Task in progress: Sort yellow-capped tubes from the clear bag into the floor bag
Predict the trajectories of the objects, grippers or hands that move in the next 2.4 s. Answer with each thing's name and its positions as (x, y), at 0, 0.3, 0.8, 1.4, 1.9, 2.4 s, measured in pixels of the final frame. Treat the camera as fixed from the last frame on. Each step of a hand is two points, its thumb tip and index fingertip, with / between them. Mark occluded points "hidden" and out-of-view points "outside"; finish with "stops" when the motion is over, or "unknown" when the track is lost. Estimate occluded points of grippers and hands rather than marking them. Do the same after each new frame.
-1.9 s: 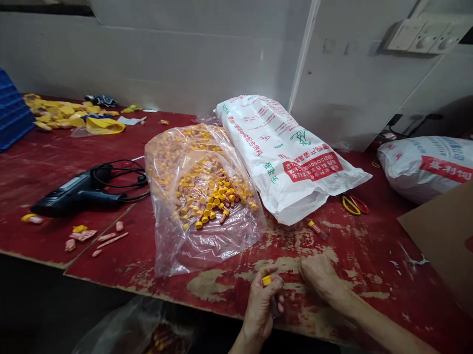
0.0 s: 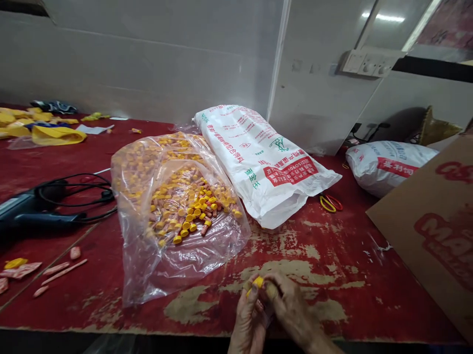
bunch of yellow-capped tubes: (262, 297) (254, 302) (255, 305) (255, 303) (185, 338) hidden
left hand: (258, 288)/(256, 278) (251, 290)/(249, 279) (251, 291)/(252, 281) (251, 287)/(254, 279) (170, 330)/(180, 304) unknown
right hand: (270, 283)/(264, 285) (270, 253)/(262, 248) (275, 243)/(277, 245) (277, 256)/(281, 262) (200, 328)/(195, 303) outside

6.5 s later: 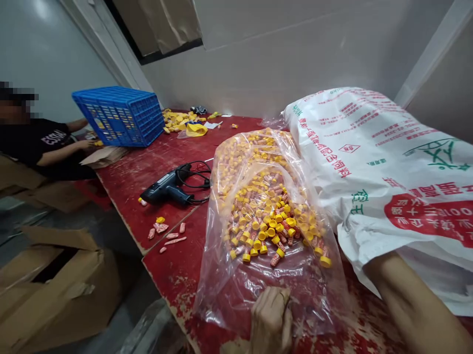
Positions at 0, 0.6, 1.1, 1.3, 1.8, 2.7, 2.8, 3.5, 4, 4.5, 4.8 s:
yellow-capped tube: hidden hidden hidden hidden hidden hidden hidden hidden (306, 337) outside hidden
left hand: (283, 307)/(293, 300) (285, 303)/(294, 304) (281, 262)/(289, 258) (285, 256)/(295, 260) outside/(322, 329) outside outside (296, 286)/(304, 276) (285, 282)/(294, 286) (320, 346)/(321, 330) outside

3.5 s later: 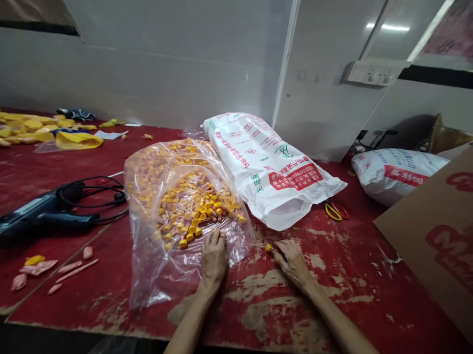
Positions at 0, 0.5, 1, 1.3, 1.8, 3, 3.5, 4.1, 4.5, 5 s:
yellow-capped tube: hidden (220, 245) (236, 255) (265, 273) (266, 281) (280, 241) stops
yellow-capped tube: hidden hidden hidden hidden hidden (201, 245) (257, 276) (286, 233) stops
yellow-capped tube: hidden hidden hidden hidden hidden hidden hidden hidden (225, 247) (232, 255)
left hand: (222, 243)/(227, 235) (214, 244)/(221, 245) (233, 256)/(234, 251) (260, 276)/(258, 265) (256, 280)/(263, 275) (202, 249)/(207, 238) (247, 278)/(248, 267) (208, 236)/(206, 235) (224, 247)/(224, 243) (228, 256)/(235, 252)
right hand: (278, 248)/(274, 242) (280, 207)/(282, 206) (283, 237)/(280, 229) (275, 279)/(267, 270) (266, 283)/(261, 276) (284, 237)/(282, 229) (264, 281)/(258, 274) (289, 239)/(287, 231) (291, 212)/(290, 208) (291, 201)/(292, 194)

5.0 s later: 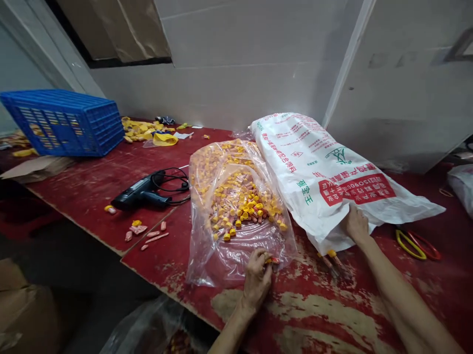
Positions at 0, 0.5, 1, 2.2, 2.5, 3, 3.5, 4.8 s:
yellow-capped tube: (272, 261) (270, 258) (303, 295) (316, 280) stops
yellow-capped tube: hidden hidden hidden hidden (255, 249) (259, 249) (285, 265) (294, 296)
clear plastic tube: hidden (352, 230) (332, 304) hidden hidden hidden hidden hidden
clear plastic tube: hidden hidden hidden hidden hidden hidden (344, 266) (326, 298)
left hand: (269, 261)/(276, 259) (271, 261)/(267, 253) (303, 298)/(297, 286) (238, 231)/(238, 233) (252, 251)/(256, 242) (254, 253)/(258, 248) (282, 271)/(276, 262) (292, 301)/(286, 290)
right hand: (343, 215)/(346, 207) (349, 234)/(349, 228) (326, 305)/(333, 297) (346, 249)/(341, 243) (345, 219)/(345, 213) (345, 211)/(346, 210) (345, 270)/(345, 261) (329, 302)/(326, 293)

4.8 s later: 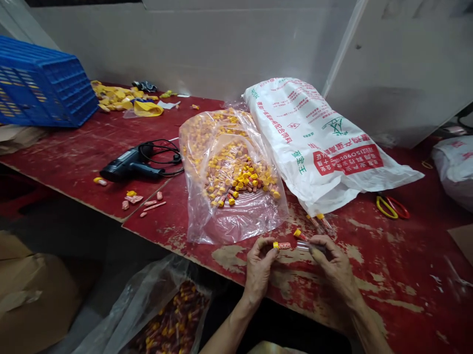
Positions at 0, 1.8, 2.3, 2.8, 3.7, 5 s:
yellow-capped tube: hidden (260, 220) (261, 221) (258, 215) (292, 242) (291, 242)
left hand: (280, 249)/(276, 243) (252, 224)/(259, 222) (254, 226)/(257, 220) (255, 219)/(258, 219) (285, 245)/(287, 232) (218, 203)/(218, 202)

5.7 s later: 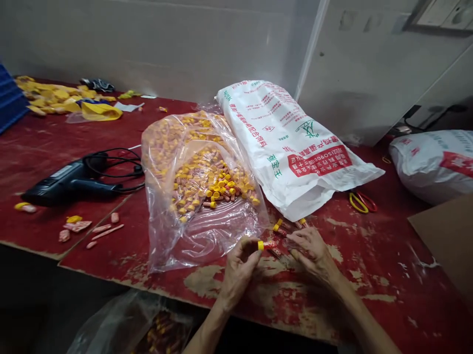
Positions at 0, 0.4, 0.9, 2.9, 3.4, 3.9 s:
yellow-capped tube: (267, 245) (272, 259) (282, 270) hidden hidden (273, 249)
clear plastic tube: (294, 246) (304, 248) hidden hidden hidden hidden
left hand: (259, 250)/(259, 244) (269, 267)/(267, 257) (275, 275)/(284, 264) unknown
right hand: (292, 250)/(284, 239) (303, 253)/(303, 238) (283, 274)/(281, 265) unknown

